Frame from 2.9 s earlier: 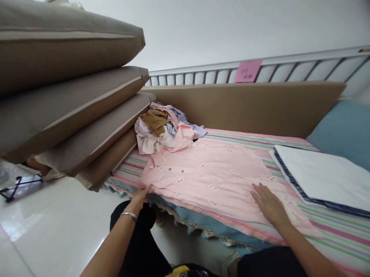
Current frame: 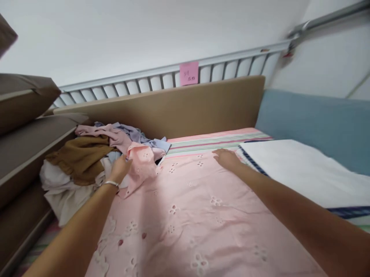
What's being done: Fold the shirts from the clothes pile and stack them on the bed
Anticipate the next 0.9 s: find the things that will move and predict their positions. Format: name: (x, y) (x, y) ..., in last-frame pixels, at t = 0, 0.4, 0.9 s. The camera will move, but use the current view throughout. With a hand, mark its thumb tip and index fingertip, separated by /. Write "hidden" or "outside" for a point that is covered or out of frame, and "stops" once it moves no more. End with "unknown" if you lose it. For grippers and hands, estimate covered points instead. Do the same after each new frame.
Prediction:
left hand: (131, 159)/(129, 157) (139, 155)/(137, 155) (132, 156)/(131, 158)
right hand: (215, 156)/(213, 152) (204, 156)/(201, 154) (218, 155)/(216, 157)

